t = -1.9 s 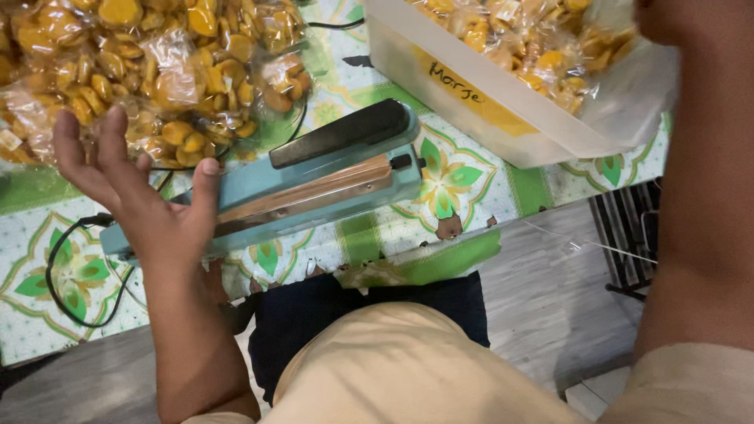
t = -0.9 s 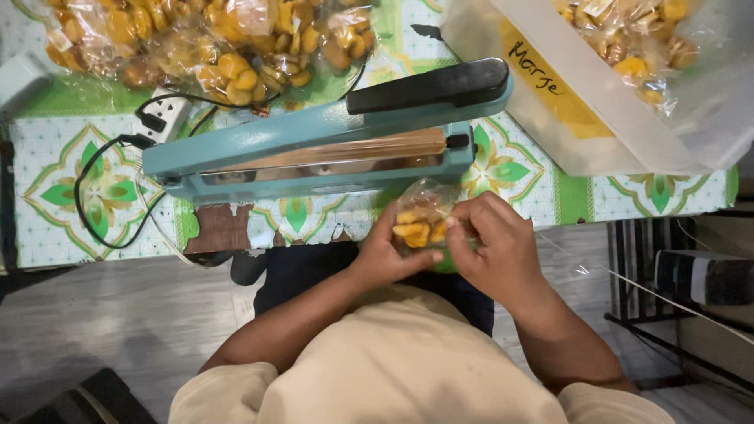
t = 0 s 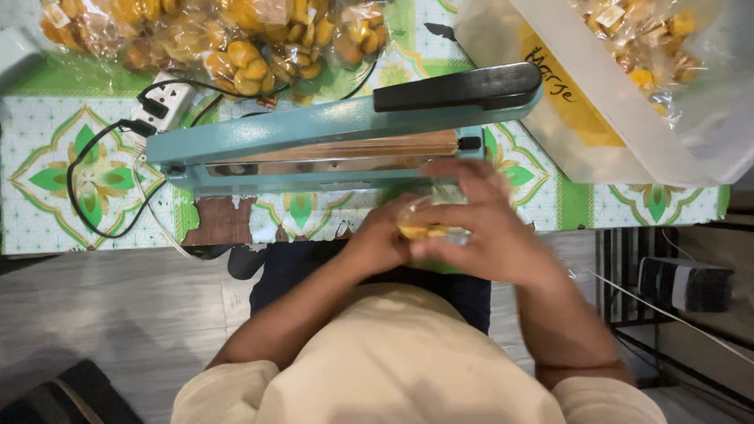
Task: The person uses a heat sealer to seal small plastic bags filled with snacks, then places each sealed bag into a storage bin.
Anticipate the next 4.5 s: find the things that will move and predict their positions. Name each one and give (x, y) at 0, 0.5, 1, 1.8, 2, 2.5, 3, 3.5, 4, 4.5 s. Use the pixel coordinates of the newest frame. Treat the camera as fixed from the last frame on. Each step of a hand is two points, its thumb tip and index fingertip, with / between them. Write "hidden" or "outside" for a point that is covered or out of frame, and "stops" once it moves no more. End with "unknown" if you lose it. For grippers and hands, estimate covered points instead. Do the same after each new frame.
teal heat sealer arm with black handle: (348, 118) (348, 118) (348, 118) (348, 118) (348, 118) (348, 118) (346, 139) stops
small clear bag of yellow snacks: (424, 221) (410, 228) (412, 222) (404, 205) (396, 199) (386, 192) stops
left hand: (427, 248)/(431, 209) (411, 258)/(418, 224) (400, 216)/(402, 201) (399, 213)/(403, 196) (394, 212)/(394, 195) (385, 204)/(391, 198) (373, 216)/(355, 192) (395, 219)/(381, 178) stops
right hand: (419, 249)/(410, 221) (458, 245)/(457, 199) (417, 220)/(431, 218) (426, 155)/(426, 147) (412, 145)/(416, 140) (480, 128)/(488, 94) (459, 142)/(457, 127) stops

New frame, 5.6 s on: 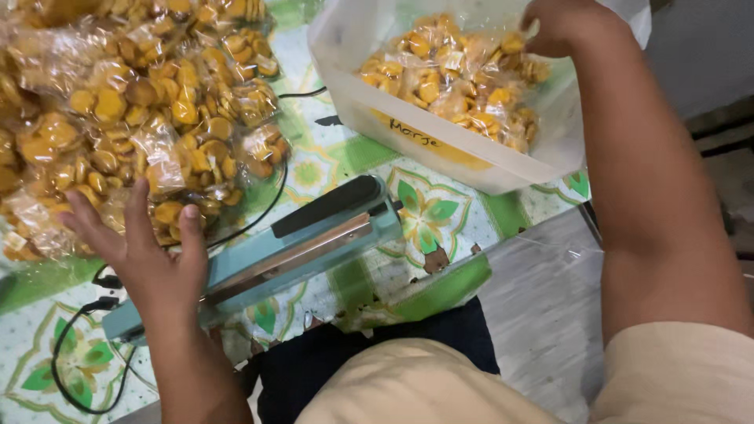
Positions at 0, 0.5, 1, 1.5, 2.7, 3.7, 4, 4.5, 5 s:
teal heat sealer arm with black handle: (262, 245) (262, 245) (262, 245) (262, 245) (262, 245) (262, 245) (275, 253) (280, 250) (283, 250)
small clear bag of yellow snacks: (528, 71) (519, 86) (556, 92) (408, 301) (355, 293) (322, 269) (325, 280) (323, 286) (327, 287)
left hand: (187, 215)/(150, 194) (184, 215)/(160, 201) (194, 229)/(160, 208) (401, 328)/(386, 245) (384, 304)/(370, 267) (334, 283)/(341, 271) (331, 287)/(341, 276) (338, 306)/(297, 280) (344, 302)/(323, 267)
right hand: (526, 66)/(522, 43) (544, 89)/(541, 81) (610, 66)/(606, 52) (453, 278)/(428, 264) (366, 310)/(344, 286) (384, 178)/(378, 151) (362, 210)/(360, 206) (367, 212)/(374, 207) (368, 211)/(376, 207)

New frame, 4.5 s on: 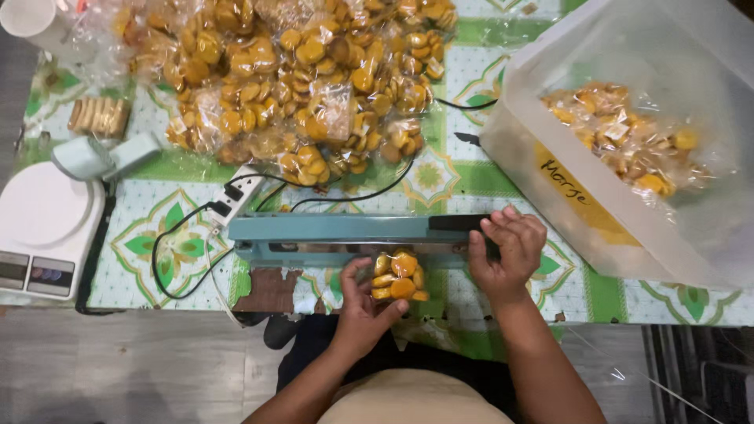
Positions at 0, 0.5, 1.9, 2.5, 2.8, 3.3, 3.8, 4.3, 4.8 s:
teal heat sealer arm with black handle: (384, 227) (388, 228) (383, 207) stops
small clear bag of yellow snacks: (683, 139) (683, 139) (683, 139) (709, 132) (677, 203) (432, 284) (416, 286) (415, 313) (417, 313)
left hand: (405, 301)/(377, 261) (411, 300)/(404, 260) (322, 151)/(306, 118) (329, 173)/(319, 155) (472, 327)/(464, 246) (425, 336)/(428, 254) (432, 303)/(417, 260) (421, 341)/(433, 297) (412, 306)/(423, 284)
right hand: (475, 227)/(484, 225) (476, 228)/(486, 227) (735, 157)/(740, 132) outside/(750, 128) outside (462, 301)/(465, 289) (417, 315)/(422, 297) (459, 338)/(416, 300) (449, 324)/(439, 314)

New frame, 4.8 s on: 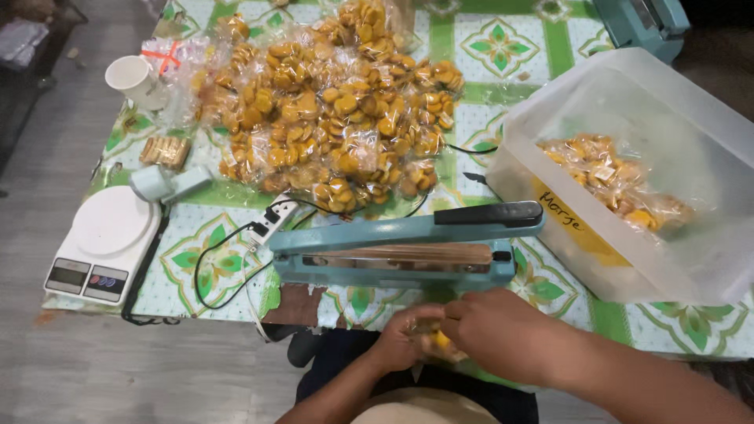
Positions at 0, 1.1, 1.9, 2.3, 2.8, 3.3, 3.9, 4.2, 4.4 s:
teal heat sealer arm with black handle: (408, 228) (408, 228) (408, 228) (403, 249) (404, 255) (400, 252) (399, 251) (404, 249) (415, 239)
small clear bag of yellow snacks: (438, 338) (428, 326) (425, 300) stops
left hand: (433, 335)/(443, 316) (409, 303)/(415, 301) (421, 305)/(432, 302) (419, 303)/(430, 304) (437, 329)/(419, 288) (431, 321)/(425, 290) (428, 316)/(426, 289) (424, 313)/(421, 289) (417, 312)/(414, 292)
right hand: (470, 344)/(460, 336) (449, 298)/(449, 294) (545, 235)/(562, 213) (484, 252)/(487, 244) (471, 265)/(488, 260) (470, 261)/(486, 258) (470, 261)/(486, 257) (472, 260)/(484, 251) (634, 247)/(647, 228)

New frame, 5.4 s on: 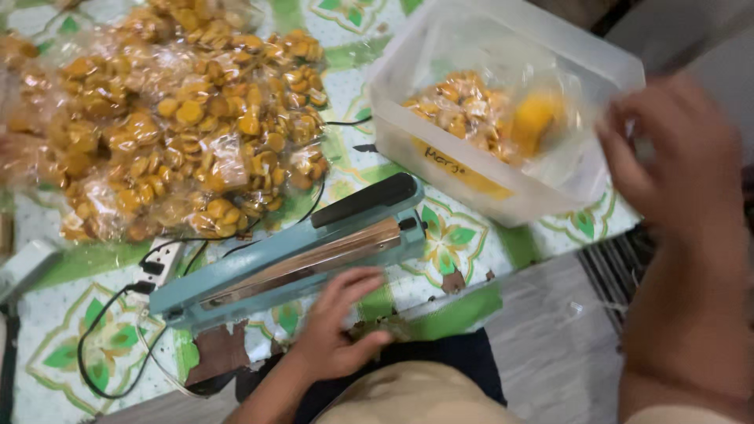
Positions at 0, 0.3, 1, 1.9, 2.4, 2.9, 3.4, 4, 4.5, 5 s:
small clear bag of yellow snacks: (536, 120) (420, 295) (356, 300) (336, 304) (331, 297) (334, 310) (345, 302) (357, 298) (346, 303) (348, 304)
left hand: (383, 335)/(371, 277) (422, 333)/(420, 255) (367, 312)/(350, 274) (343, 312)/(324, 280) (328, 304)/(303, 279) (351, 314)/(325, 282) (346, 296)/(331, 272) (360, 319)/(351, 289) (351, 326)/(344, 290) (306, 305)/(323, 299)
right hand: (603, 135)/(610, 130) (454, 265)/(453, 253) (390, 299)/(364, 288) (364, 311)/(332, 316) (317, 348)/(333, 309) (316, 326)/(318, 322) (308, 330)/(313, 319) (387, 311)/(362, 297) (349, 303)/(344, 294) (353, 304)/(359, 298)

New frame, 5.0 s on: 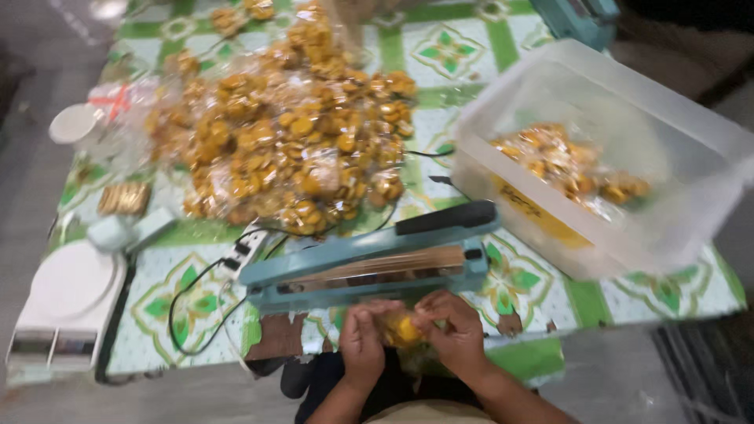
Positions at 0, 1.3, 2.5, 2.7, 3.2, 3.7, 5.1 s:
teal heat sealer arm with black handle: (372, 245) (372, 245) (370, 263) (370, 264) (369, 265) (360, 259) (363, 243)
small clear bag of yellow snacks: (403, 327) (393, 292) (397, 306) (397, 307) (396, 308) (391, 307) hidden
left hand: (369, 314)/(384, 314) (395, 313)/(399, 310) (408, 326)/(394, 289) (407, 324)/(396, 292) (405, 324)/(396, 293) (398, 320)/(392, 290) (381, 327)/(377, 307)
right hand: (413, 320)/(419, 315) (445, 249)/(455, 244) (440, 269)/(451, 248) (439, 269)/(451, 249) (439, 270)/(446, 253) (448, 273)/(446, 245) (585, 167)/(574, 160)

